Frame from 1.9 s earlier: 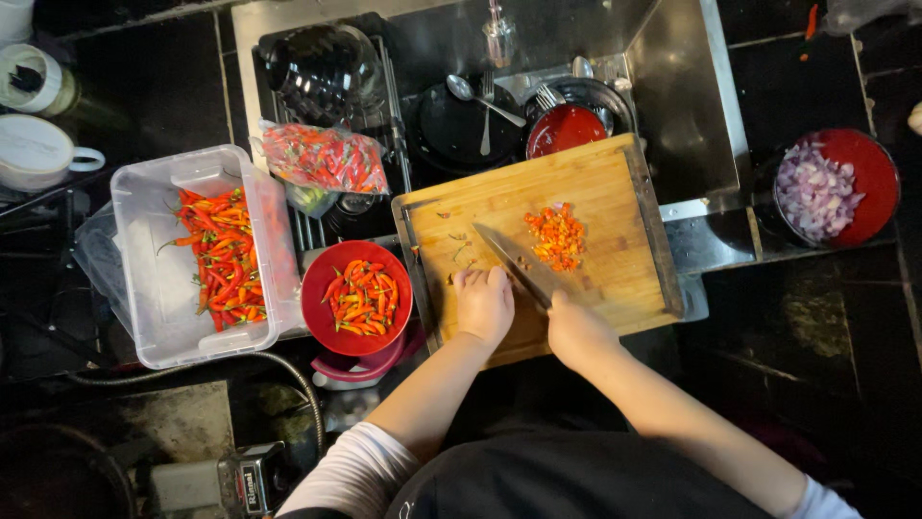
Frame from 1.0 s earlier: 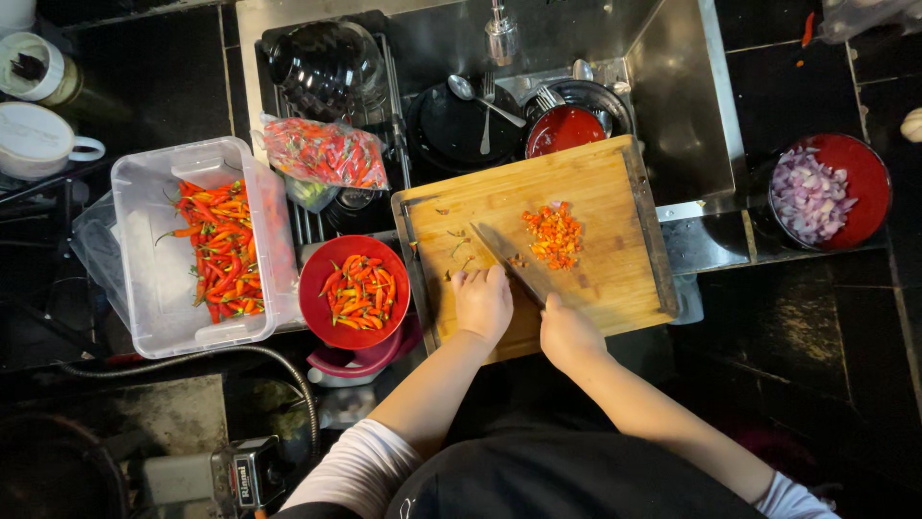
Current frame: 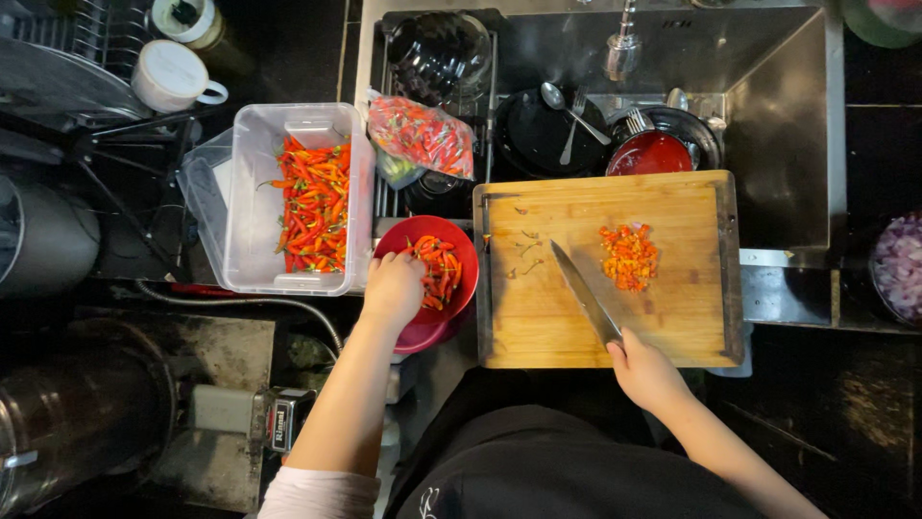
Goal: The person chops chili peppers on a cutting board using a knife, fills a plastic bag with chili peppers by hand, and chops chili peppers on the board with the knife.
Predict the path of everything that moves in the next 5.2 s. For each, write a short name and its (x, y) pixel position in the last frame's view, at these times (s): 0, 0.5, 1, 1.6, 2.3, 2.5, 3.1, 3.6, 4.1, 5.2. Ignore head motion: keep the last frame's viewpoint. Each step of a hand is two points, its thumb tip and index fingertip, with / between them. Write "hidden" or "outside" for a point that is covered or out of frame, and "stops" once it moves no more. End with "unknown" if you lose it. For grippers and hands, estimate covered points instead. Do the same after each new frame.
steel kitchen knife: (592, 303) (609, 287) (602, 291) (590, 290) (588, 287) (583, 275) (582, 281) (582, 287) (577, 289) (612, 289)
small red chili pepper: hidden (536, 277) (581, 287) (578, 286) (578, 285) (577, 282) (572, 282) (567, 285) hidden hidden
left hand: (418, 284)/(419, 274) (541, 280)/(542, 272) (576, 294)/(575, 294) (574, 294)/(572, 293) (569, 291)/(571, 288) (568, 296)/(573, 288) (566, 290)/(568, 283) (563, 288)/(563, 278) (562, 286)/(563, 278) (499, 264)/(510, 240)
right hand: (612, 346)/(620, 344) (630, 331)/(640, 327) (627, 333)/(635, 329) (617, 341)/(619, 336) (614, 332)/(616, 329) (608, 316)/(612, 315) (604, 322)/(611, 321) (602, 327)/(610, 329) (595, 334)/(603, 334) (627, 333)/(638, 333)

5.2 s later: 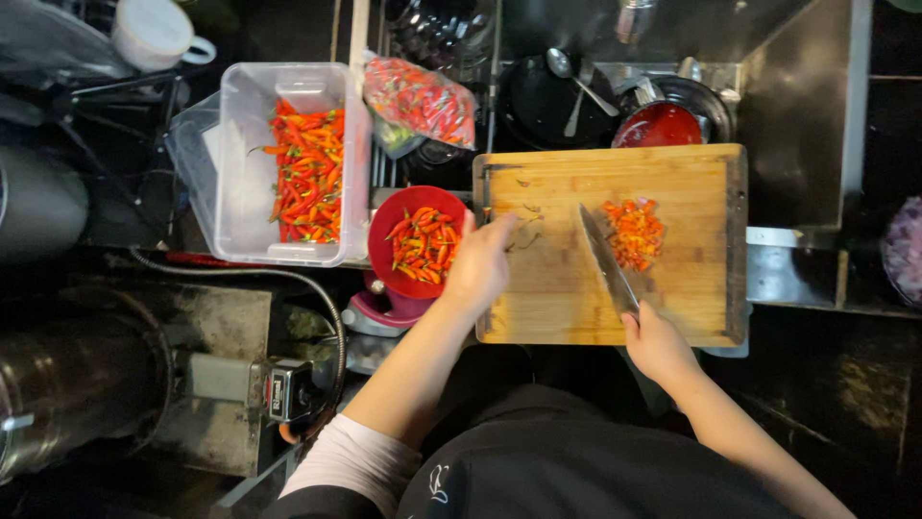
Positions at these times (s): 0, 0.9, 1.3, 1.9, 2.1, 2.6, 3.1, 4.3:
steel kitchen knife: (612, 271) (599, 275) (600, 269) (609, 260) (607, 260) (599, 232) (609, 220) (617, 240)
red bowl with black outside: (419, 242) (419, 242) (431, 243) (313, 195) (278, 173) (369, 219) (437, 248) (431, 247)
batch of whole red and orange chilies: (424, 244) (424, 244) (431, 248) (297, 212) (306, 154) hidden hidden hidden
left hand: (498, 243)/(511, 218) (426, 252)/(416, 230) (424, 286)/(422, 266) (276, 226)/(262, 216) (299, 187)/(223, 167) (350, 250)/(304, 232) (397, 279)/(403, 266) (410, 332)/(400, 316)
right hand: (625, 315)/(636, 316) (623, 317)/(633, 310) (624, 311)/(633, 294) (632, 303)/(640, 291) (631, 301)/(642, 289) (620, 296)/(638, 246) (623, 274)/(630, 232) (417, 125)/(419, 22)

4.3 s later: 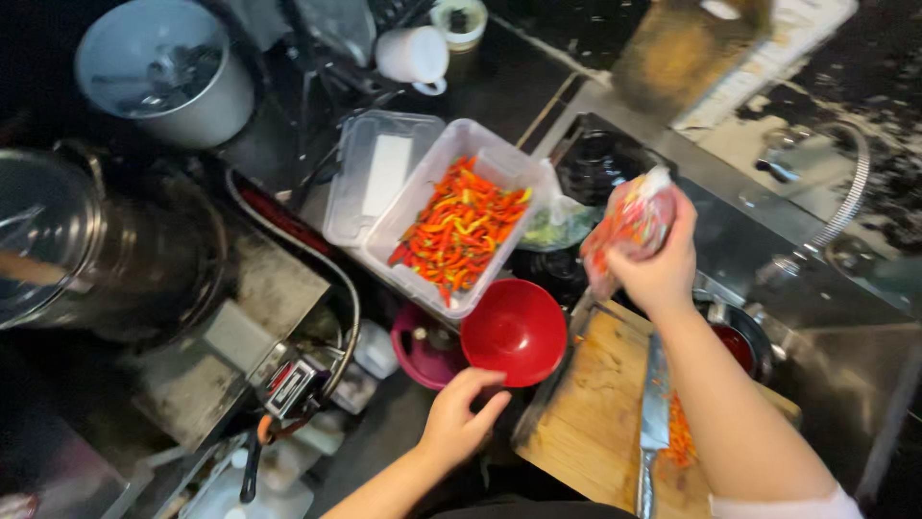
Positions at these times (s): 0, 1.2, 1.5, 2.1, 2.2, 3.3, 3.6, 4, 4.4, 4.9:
clear plastic bag of red chilies: (630, 231) outside outside outside outside (604, 434) (589, 411) (585, 402) (586, 403) (579, 410)
left hand: (505, 398)/(500, 378) outside outside outside outside (571, 365)/(591, 369) (570, 377)/(581, 370) (540, 356)/(552, 364) (559, 358)/(528, 352) (530, 329)/(578, 349)
right hand: (614, 248)/(675, 191) outside outside outside outside (597, 407)/(577, 406) (587, 384)/(569, 389) (589, 384)/(573, 378) (590, 391)/(568, 390) (585, 393)/(566, 390)

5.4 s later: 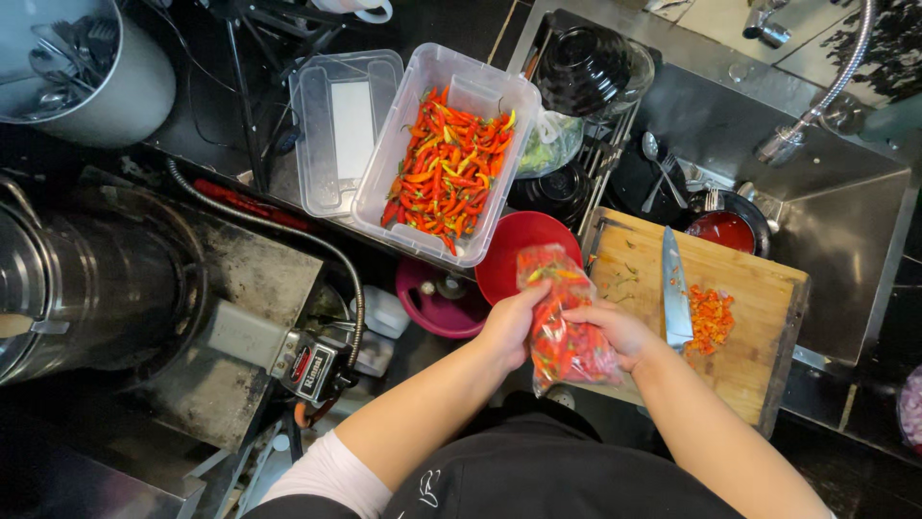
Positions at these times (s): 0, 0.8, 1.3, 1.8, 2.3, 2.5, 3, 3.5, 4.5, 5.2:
clear plastic bag of red chilies: (568, 323) (583, 336) (610, 343) (602, 327) (609, 323) (632, 317) (664, 336) (607, 326) (611, 339) (637, 340)
left hand: (543, 279)/(563, 286) (516, 267)/(538, 267) (541, 265)/(545, 264) (523, 245)/(517, 244) (488, 277)/(497, 289) (490, 282)/(502, 294) (560, 323)/(562, 280) (546, 295)/(555, 318) (519, 273)/(526, 277) (502, 274)/(529, 288)
right hand: (571, 311)/(553, 302) (586, 343)/(563, 312) (619, 352)/(592, 321) (603, 335)/(582, 307) (606, 313)/(580, 293) (634, 312)/(603, 292) (672, 330)/(622, 291) (612, 294)/(583, 300) (627, 335)/(595, 322) (667, 343)/(606, 303)

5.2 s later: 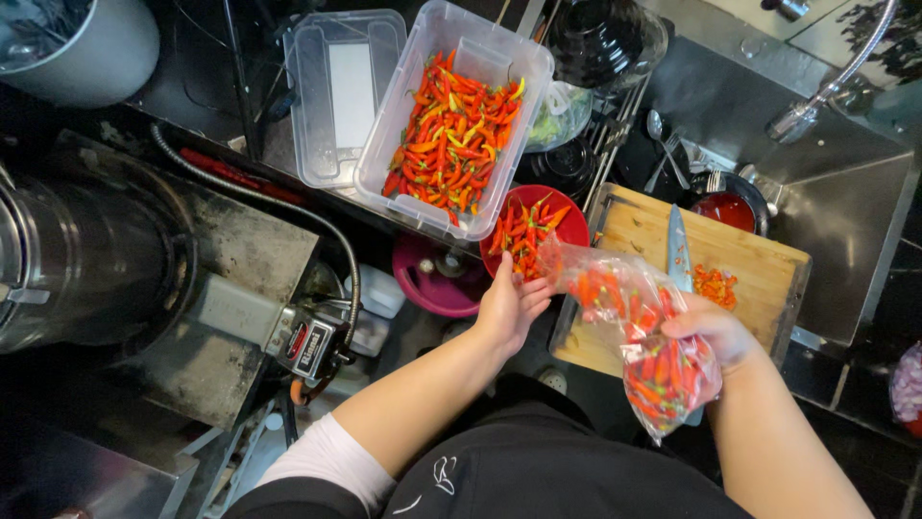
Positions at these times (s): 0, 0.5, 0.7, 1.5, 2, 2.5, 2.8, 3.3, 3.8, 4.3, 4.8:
clear plastic bag of red chilies: (644, 329) (634, 357) (623, 363) (626, 315) (669, 301) (597, 364) (694, 368) (583, 267) (521, 250) (450, 122) (344, 217)
left hand: (504, 259)/(530, 274) (542, 260)/(550, 259) (540, 265)/(544, 259) (696, 288)/(695, 274) (700, 372)/(707, 303) (692, 352)/(667, 338) (777, 481)/(868, 498) (625, 321)/(615, 276) (555, 270)/(558, 206) (415, 129)/(402, 45) (227, 167)/(238, 149)
right hand: (676, 332)/(612, 291) (661, 377)/(613, 335) (652, 395)/(614, 349) (633, 363)/(621, 322) (752, 352)/(714, 327) (895, 322)/(847, 351) (765, 247)/(747, 280) (647, 357)/(650, 342) (568, 261)/(586, 247) (441, 112)/(427, 82) (429, 152)/(395, 119)

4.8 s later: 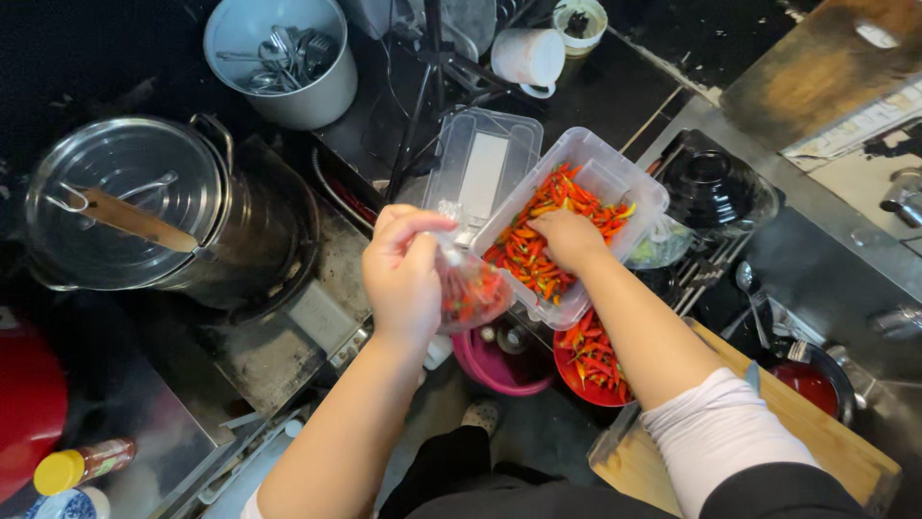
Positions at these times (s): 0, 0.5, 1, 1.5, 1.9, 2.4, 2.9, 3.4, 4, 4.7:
clear plastic bag of red chilies: (468, 288) (433, 282) (430, 285) (492, 266) (512, 228) (510, 253) (525, 269) stops
left hand: (431, 239)/(448, 231) (393, 246)/(400, 238) (392, 250)/(401, 242) (449, 227)/(457, 216) (486, 193)/(488, 189) (480, 219)/(482, 215) (523, 277)/(519, 279) (500, 363)/(500, 337) (471, 370)/(468, 359) (657, 466)/(688, 443)
right hand: (548, 254)/(529, 220) (551, 227)/(546, 218) (532, 256)/(526, 248) (610, 295)/(604, 302) (613, 312)/(621, 306) (525, 259)/(538, 239) (606, 306)/(608, 293) (539, 220)/(520, 212) (558, 223)/(561, 212) (643, 456)/(635, 446)

